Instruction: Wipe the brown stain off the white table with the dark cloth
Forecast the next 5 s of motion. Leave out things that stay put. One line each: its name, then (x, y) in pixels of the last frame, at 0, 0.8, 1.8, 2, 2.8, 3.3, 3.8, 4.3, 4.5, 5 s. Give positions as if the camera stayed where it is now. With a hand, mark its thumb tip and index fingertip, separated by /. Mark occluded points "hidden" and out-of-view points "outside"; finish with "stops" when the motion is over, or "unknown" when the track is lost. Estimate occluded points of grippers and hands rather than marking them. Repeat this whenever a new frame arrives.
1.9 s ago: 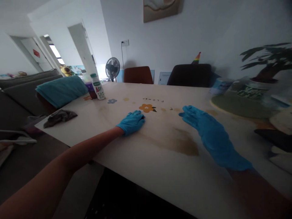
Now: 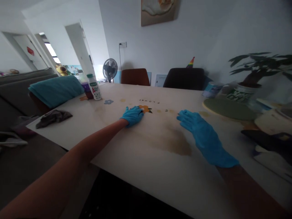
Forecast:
black cloth: (141, 113) hidden (161, 116) (152, 114) (115, 103) (159, 112) (158, 121) (108, 111) (105, 111) (140, 122)
left hand: (142, 113)/(142, 113) (97, 104)/(100, 107) (163, 119)/(161, 121) (152, 115)/(153, 117) (119, 100)/(116, 106) (162, 113)/(159, 112) (159, 123)/(157, 123) (109, 113)/(109, 111) (106, 113)/(107, 111) (139, 123)/(143, 123)
right hand: (191, 114)/(180, 111) (188, 115)/(180, 113) (189, 114)/(181, 110) (190, 114)/(182, 110) (185, 114)/(177, 113) (186, 116)/(177, 114) (190, 113)/(179, 110) (186, 114)/(178, 113) (186, 115)/(179, 112) (191, 112)/(182, 111)

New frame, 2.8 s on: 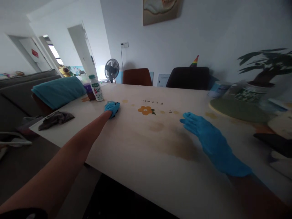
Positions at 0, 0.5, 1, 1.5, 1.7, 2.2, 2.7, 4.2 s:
black cloth: (117, 104) (163, 113) (162, 123) (110, 112) (107, 112) (143, 124) (175, 149) (158, 124)
left hand: (121, 101)/(118, 107) (165, 114)/(162, 113) (163, 125)/(161, 125) (111, 114)/(111, 112) (108, 114)/(109, 112) (142, 125)/(146, 125) (205, 167)/(207, 167) (184, 125)/(186, 125)
right hand: (192, 116)/(183, 115) (192, 118)/(183, 116) (197, 115)/(184, 111) (193, 116)/(184, 115) (193, 117)/(184, 114) (198, 114)/(188, 113) (212, 112)/(199, 108) (211, 114)/(203, 112)

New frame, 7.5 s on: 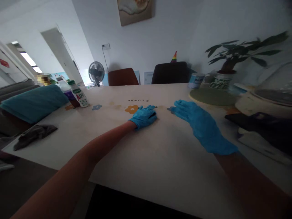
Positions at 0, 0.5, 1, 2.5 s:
black cloth: (153, 114) (109, 104) hidden (162, 113)
left hand: (154, 117)/(154, 115) (112, 103)/(110, 105) unknown

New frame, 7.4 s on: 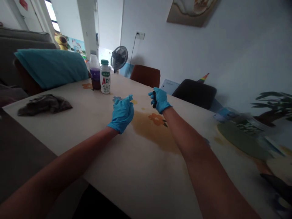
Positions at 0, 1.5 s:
black cloth: (154, 100) (145, 104)
left hand: (129, 104)/(131, 98) (135, 111)/(139, 100)
right hand: (154, 89)/(151, 91) (142, 89)/(140, 94)

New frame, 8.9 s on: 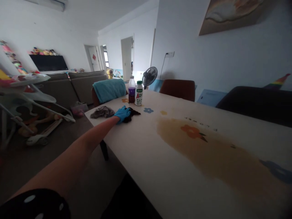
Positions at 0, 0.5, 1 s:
black cloth: (130, 114) (129, 126) (128, 142)

